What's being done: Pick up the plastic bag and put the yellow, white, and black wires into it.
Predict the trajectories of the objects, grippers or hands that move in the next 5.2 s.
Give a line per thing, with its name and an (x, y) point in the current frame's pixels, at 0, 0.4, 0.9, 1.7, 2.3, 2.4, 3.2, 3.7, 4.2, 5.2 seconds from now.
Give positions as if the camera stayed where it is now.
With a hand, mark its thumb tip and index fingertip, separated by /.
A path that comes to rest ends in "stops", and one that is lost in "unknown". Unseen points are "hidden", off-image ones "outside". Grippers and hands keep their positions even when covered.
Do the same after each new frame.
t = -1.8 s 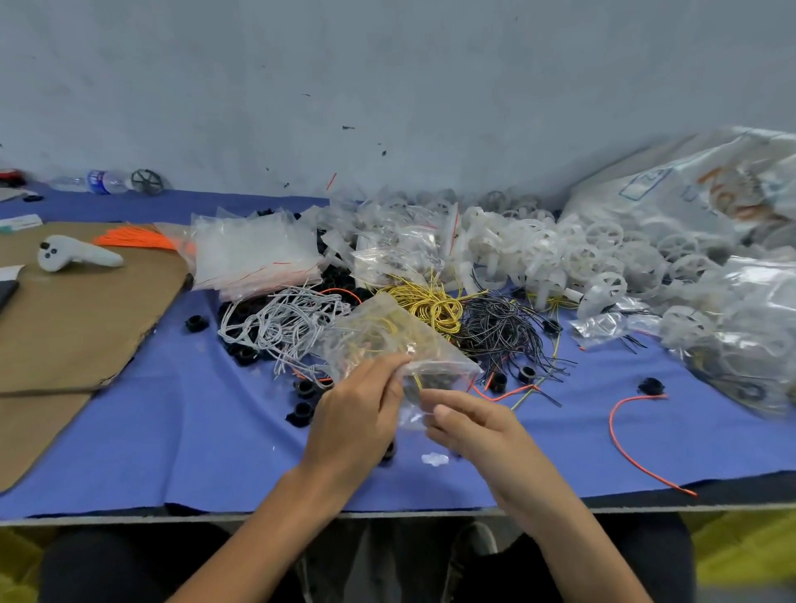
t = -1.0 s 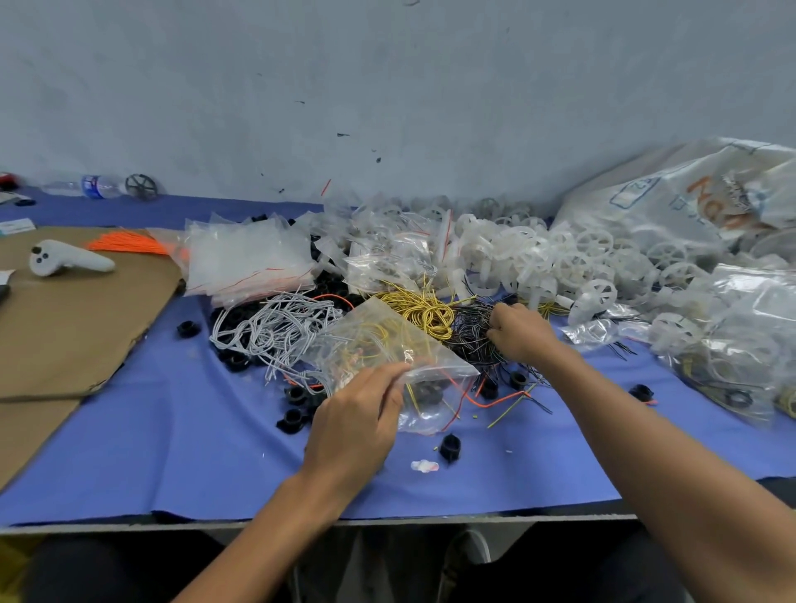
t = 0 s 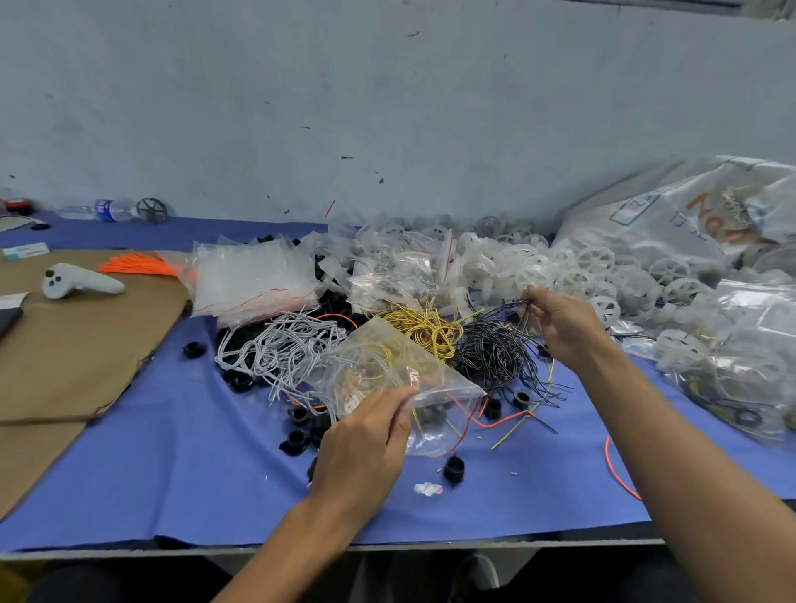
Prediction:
clear zip bag with red seal: (396, 383) (397, 384) (397, 376) (389, 380) (392, 406) (392, 406) (397, 392) (392, 379) (396, 395) (399, 391)
yellow wire: (392, 373) (392, 373) (392, 373) (392, 373) (392, 373) (392, 373) (391, 404) (387, 389) (397, 383) (399, 360)
black wire strands: (520, 317) (570, 312) (456, 456) (365, 389) (389, 401) (389, 401) (395, 390) (377, 377) (387, 382) (388, 373)
black plastic cap: (315, 471) (315, 471) (315, 471) (315, 471) (320, 474) (312, 474) (434, 468) hidden hidden hidden
white plastic wheel part: (603, 311) (603, 311) (603, 311) (603, 311) (603, 311) (603, 311) (603, 311) (603, 311) (595, 309) (566, 301)
left hand: (408, 408)/(417, 386) (412, 410)/(421, 390) (418, 400)/(420, 374) (411, 460)/(401, 401) (324, 493)/(320, 480) (317, 489)/(306, 488) (398, 487)/(402, 458) (384, 485)/(399, 424) (394, 476)/(407, 434) (395, 476)/(410, 441)
right hand: (529, 290)/(523, 294) (560, 323)/(560, 305) (470, 448)/(451, 437) (391, 373)/(385, 367) (411, 489)/(396, 470) (411, 484)/(397, 465) (443, 452)/(432, 477) (400, 444)/(388, 451) (585, 329)/(577, 319) (585, 293)/(586, 295)

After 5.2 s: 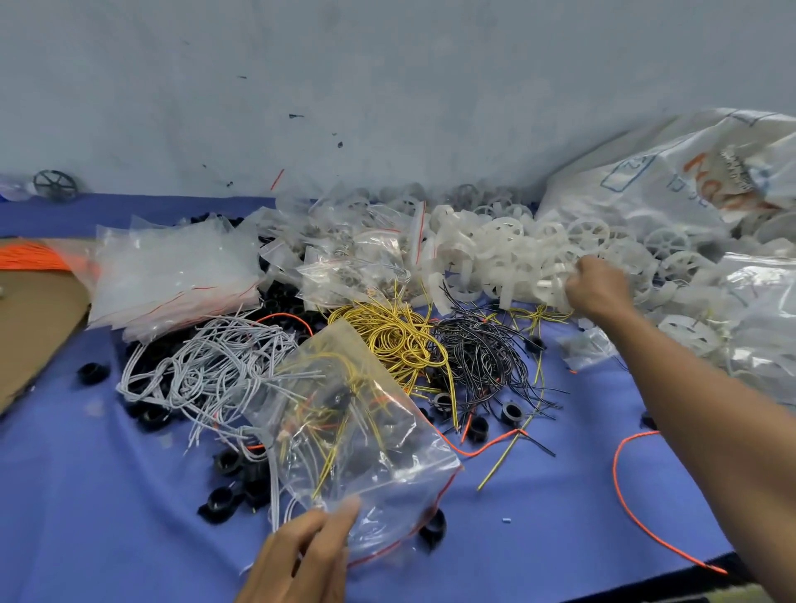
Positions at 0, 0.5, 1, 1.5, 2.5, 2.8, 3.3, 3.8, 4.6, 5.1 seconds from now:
clear zip bag with red seal: (354, 435) (347, 443) (325, 435) (336, 440) (335, 425) (336, 430) (326, 433) (329, 437) (336, 378) (336, 323)
yellow wire: (336, 429) (329, 449) hidden hidden hidden hidden hidden hidden hidden hidden
black wire strands: (336, 416) (323, 434) hidden hidden hidden hidden hidden hidden hidden hidden
white plastic wheel part: (560, 286) (557, 474) outside (378, 494) hidden hidden (286, 435) (282, 443) (293, 347) (296, 315)
left hand: (351, 560)/(371, 506) (341, 545)/(355, 481) (345, 564)/(387, 457) (346, 578)/(404, 469) (331, 539)/(392, 421) (343, 547)/(402, 428) (330, 569)/(385, 444) (341, 564)/(394, 438) (323, 470)/(365, 369) (288, 400)/(327, 317)
right hand: (581, 276)/(581, 278) (555, 454)/(560, 484) (426, 550)/(396, 525) (419, 529)/(388, 457) unknown

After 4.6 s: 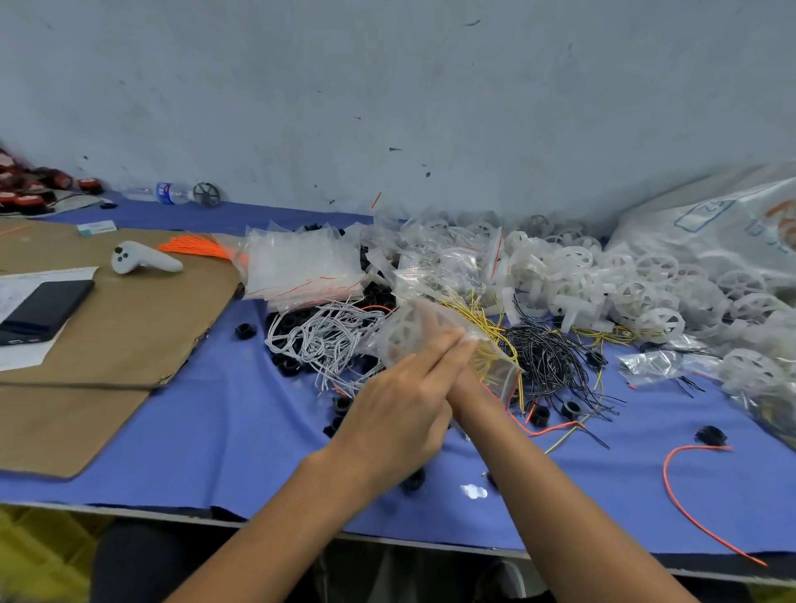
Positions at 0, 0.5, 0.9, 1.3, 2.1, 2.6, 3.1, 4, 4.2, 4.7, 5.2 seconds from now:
clear zip bag with red seal: (448, 342) (433, 313) (434, 320) (425, 332) (425, 330) (423, 321) (421, 312) (415, 258) (405, 235) (426, 251) (433, 291)
yellow wire: hidden hidden hidden hidden hidden hidden hidden hidden (437, 264) (457, 292) hidden
white plastic wheel part: (410, 324) (405, 304) (406, 310) (406, 306) (398, 306) (400, 297) (403, 295) (409, 291) (402, 296) (419, 294) (418, 325)
small clear parts packet: hidden hidden hidden hidden (455, 265) (471, 317) (448, 302) (408, 275) (394, 246) (411, 269) (411, 308)
left hand: (436, 402)/(473, 335) (402, 360)/(438, 302) (417, 375)/(438, 332) (399, 374)/(415, 325) (406, 370)/(421, 317) (415, 335)/(430, 283) (404, 346)/(428, 284) (375, 219)/(374, 219) (341, 159)/(332, 138) (359, 185)/(358, 189) (386, 227)/(389, 238)

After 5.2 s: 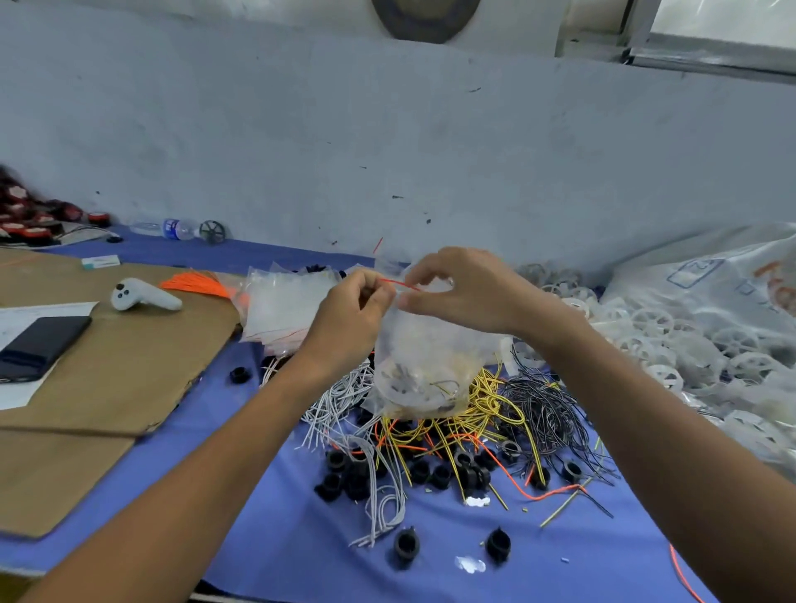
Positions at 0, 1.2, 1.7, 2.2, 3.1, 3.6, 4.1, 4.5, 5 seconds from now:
clear zip bag with red seal: (433, 348) (418, 358) (419, 355) (423, 361) (429, 356) (463, 353) (591, 379) outside (788, 406)
yellow wire: hidden hidden (437, 390) (435, 392) (437, 390) (477, 390) (616, 435) hidden hidden
white plastic wheel part: (417, 383) (410, 387) (408, 386) (407, 391) (409, 391) (438, 399) (567, 440) hidden hidden
small clear parts packet: (410, 364) (403, 371) (399, 371) (398, 380) (400, 375) (431, 376) (557, 399) hidden hidden
left hand: (389, 283)/(391, 294) (397, 294)/(398, 296) (402, 300)/(401, 298) (415, 297)/(413, 296) (399, 297)/(397, 296) (402, 270)/(389, 280) (396, 301)/(402, 300) (306, 381)/(317, 387) (291, 423)/(311, 429)
right hand: (397, 294)/(403, 282) (404, 294)/(411, 297) (422, 296)/(430, 302) (420, 299)/(427, 303) (475, 294)/(469, 295) (534, 273)/(527, 289) (693, 312)/(690, 326) (787, 453)/outside (758, 382)/outside

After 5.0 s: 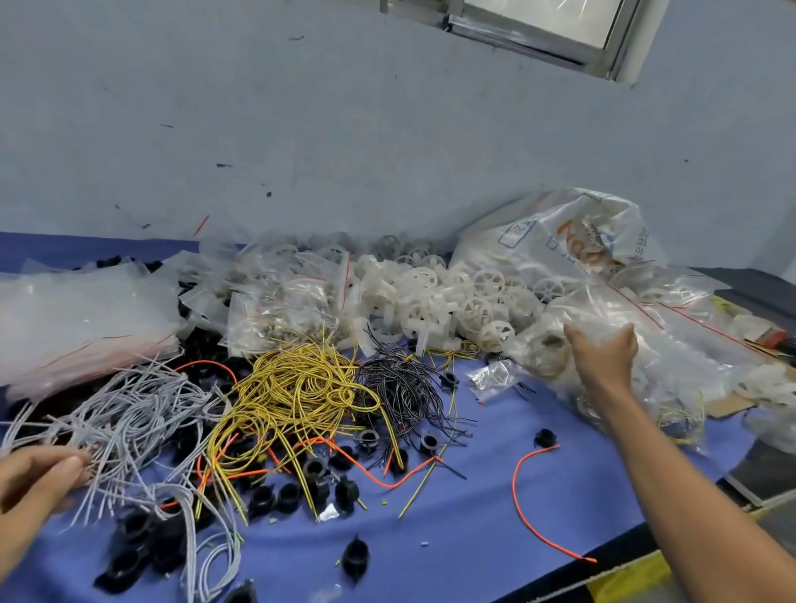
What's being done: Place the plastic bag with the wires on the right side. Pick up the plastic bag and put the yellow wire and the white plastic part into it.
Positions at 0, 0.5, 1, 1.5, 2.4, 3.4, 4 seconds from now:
clear zip bag with red seal: (585, 342) hidden hidden hidden (550, 339) stops
clear zip bag with red seal: (87, 323) (87, 323) (83, 317) (133, 387) (223, 393) (217, 414) (199, 430)
left hand: (63, 491)/(93, 492) (74, 409)/(81, 413) (52, 358)/(55, 361) (199, 400)/(206, 383) (242, 461)/(269, 421) (222, 525)/(277, 447) (195, 477)/(212, 431)

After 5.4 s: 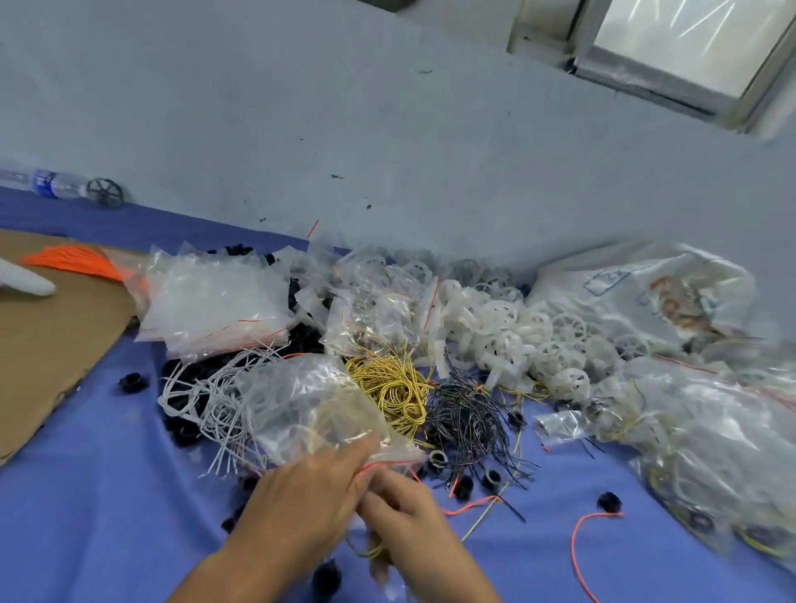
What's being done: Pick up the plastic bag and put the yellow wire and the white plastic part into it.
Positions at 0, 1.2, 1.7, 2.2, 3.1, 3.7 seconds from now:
clear zip bag with red seal: (321, 416) (308, 383) (311, 386) (310, 392) (302, 379) (307, 374)
yellow wire: (363, 547) hidden (276, 373) (271, 373) (271, 374) (265, 366)
black wire strands: hidden hidden (451, 399) (466, 370) (361, 433) hidden
left hand: (378, 471)/(385, 429) (339, 404)/(362, 371) (340, 373)/(353, 360) (337, 375)/(349, 366) (349, 384)/(355, 370) (343, 396)/(360, 371)

